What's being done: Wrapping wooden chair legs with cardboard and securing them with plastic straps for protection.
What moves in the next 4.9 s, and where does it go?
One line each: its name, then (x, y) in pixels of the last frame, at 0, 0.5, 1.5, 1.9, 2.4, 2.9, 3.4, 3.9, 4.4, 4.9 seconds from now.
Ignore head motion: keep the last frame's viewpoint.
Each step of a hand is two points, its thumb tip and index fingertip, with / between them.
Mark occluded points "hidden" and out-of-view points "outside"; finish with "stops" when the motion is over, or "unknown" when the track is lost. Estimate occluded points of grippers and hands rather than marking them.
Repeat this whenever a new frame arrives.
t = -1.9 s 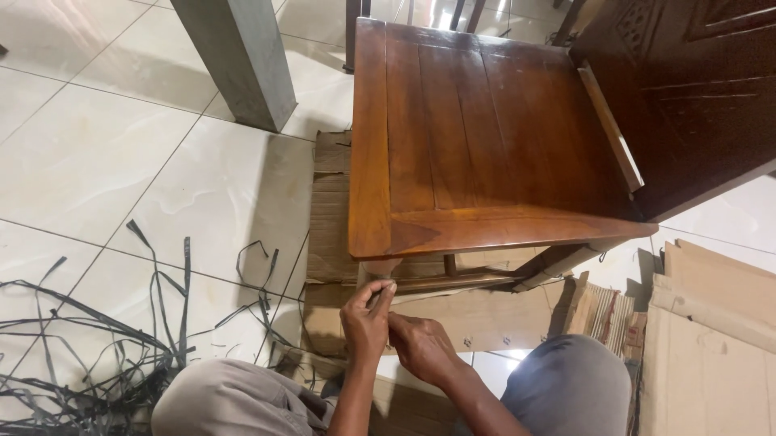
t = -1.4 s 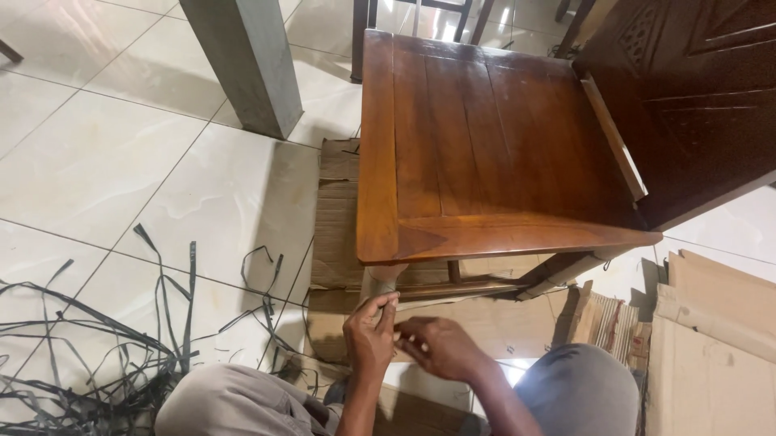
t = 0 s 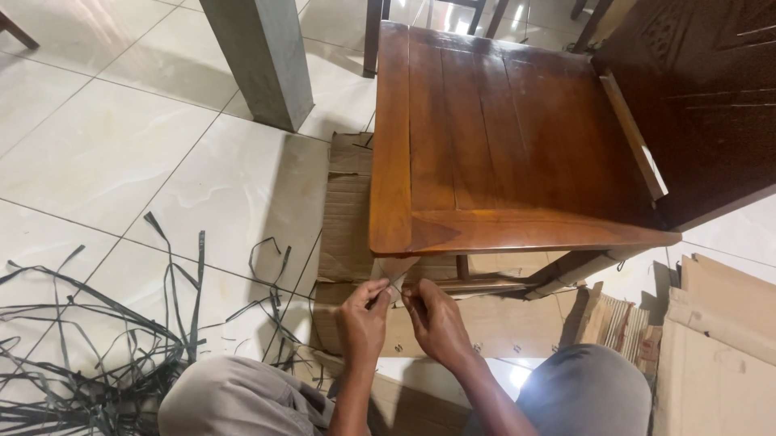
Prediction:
black plastic strap: (399, 291) (395, 304) (382, 283) (383, 285) (382, 279) (385, 276) (386, 289) (381, 277) stops
left hand: (387, 296)/(383, 285) (387, 290)/(387, 285) (375, 287)/(379, 288) (376, 286)/(377, 289) (374, 275)/(384, 282) (384, 277)/(389, 285) (379, 293)/(383, 285) (369, 278)/(369, 276) (365, 273)/(368, 268) (367, 268)/(370, 267)
right hand: (408, 303)/(410, 302) (409, 317)/(413, 320) (393, 287)/(389, 286) (388, 290)/(390, 292) (389, 282)/(393, 296) (389, 281)/(392, 297) (389, 288)/(393, 297) (388, 289)/(389, 288) (397, 291)/(391, 285) (396, 297)/(389, 288)

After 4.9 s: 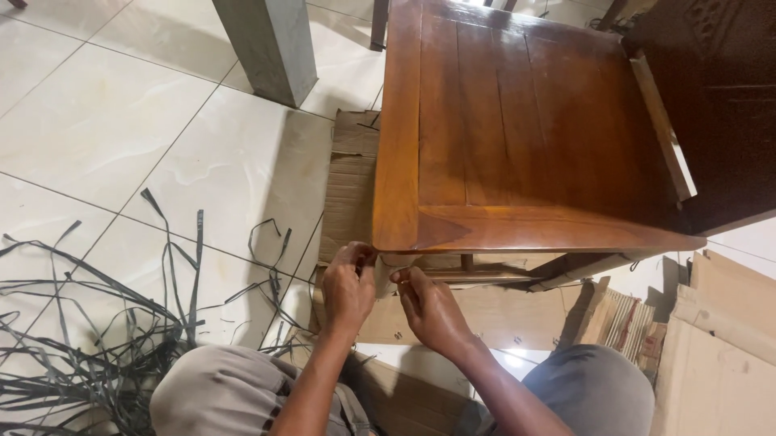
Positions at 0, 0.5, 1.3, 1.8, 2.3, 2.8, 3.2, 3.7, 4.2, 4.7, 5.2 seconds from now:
left hand: (371, 259)/(375, 257) (372, 270)/(372, 265) (381, 276)/(387, 278) (382, 287)/(383, 286) (378, 283)/(387, 273) (382, 276)/(385, 273) (383, 276)/(385, 272) (384, 275)/(387, 272) (386, 275)/(382, 273) (382, 277)/(382, 274) (380, 274)/(378, 273)
right hand: (402, 291)/(394, 281) (404, 291)/(397, 283) (406, 286)/(401, 283) (395, 287)/(388, 276) (396, 283)/(394, 276) stops

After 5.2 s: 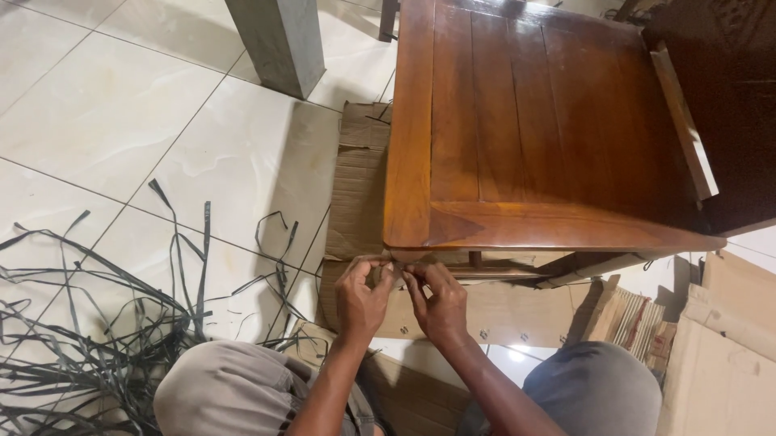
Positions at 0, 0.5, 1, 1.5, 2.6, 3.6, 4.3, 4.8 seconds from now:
right hand: (404, 273)/(408, 272) (410, 282)/(412, 285) (405, 289)/(410, 291) (405, 290)/(409, 295) (393, 300)/(396, 303) (405, 271)/(398, 265) (402, 268)/(397, 263) (401, 277)/(397, 274)

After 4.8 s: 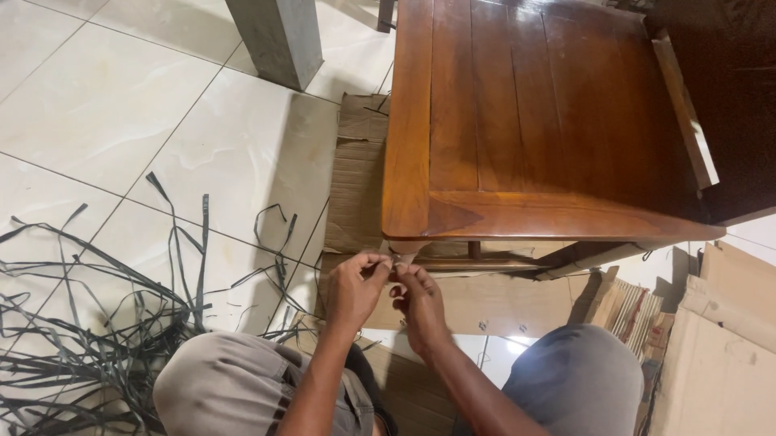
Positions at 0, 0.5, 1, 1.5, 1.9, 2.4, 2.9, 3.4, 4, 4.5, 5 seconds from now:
black plastic strap: hidden hidden hidden hidden hidden hidden (316, 294) (368, 287) (421, 293) (355, 302) (324, 313)
left hand: (385, 268)/(387, 263) (392, 264)/(393, 267) (389, 257)/(390, 259) (387, 255)/(387, 255) (385, 260)/(385, 257) (364, 295)/(361, 299) (349, 312)/(329, 306) (378, 283)/(373, 276) (422, 319)/(419, 314) (345, 310)/(342, 308) (290, 331)/(280, 324)
right hand: (399, 272)/(395, 269) (388, 284)/(379, 290) (381, 287)/(371, 290) (375, 295)/(365, 288) (383, 314)/(385, 307) (399, 335)/(400, 329) (400, 338)/(401, 333) (415, 308)/(413, 305) (421, 301)/(421, 303) (359, 312)/(358, 309) (336, 323)/(340, 314)

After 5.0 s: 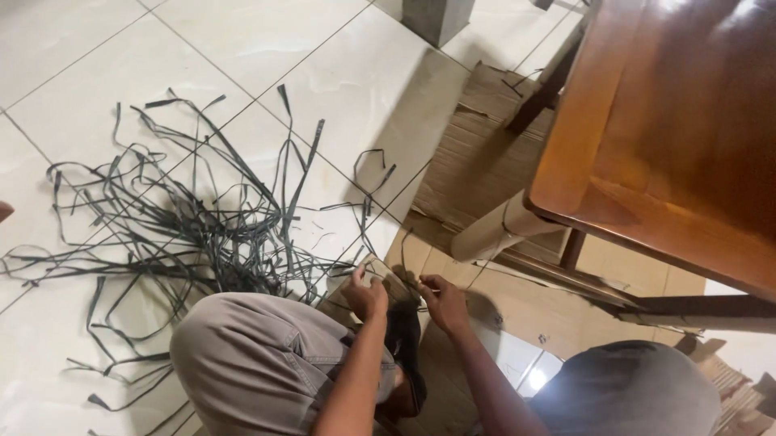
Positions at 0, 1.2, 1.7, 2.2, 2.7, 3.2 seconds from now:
black plastic strap: (409, 274) (439, 249) (483, 274) (523, 307) (524, 305) (479, 277)
left hand: (372, 279)/(364, 270) (428, 254)/(420, 243) (466, 300)/(464, 289) (493, 257)/(469, 227) (514, 252)/(498, 221) (513, 234)/(500, 226)
right hand: (418, 287)/(422, 280) (456, 262)/(451, 260) (475, 265)/(473, 270) (543, 283)/(548, 279) (539, 277)/(542, 273) (508, 250)/(508, 246)

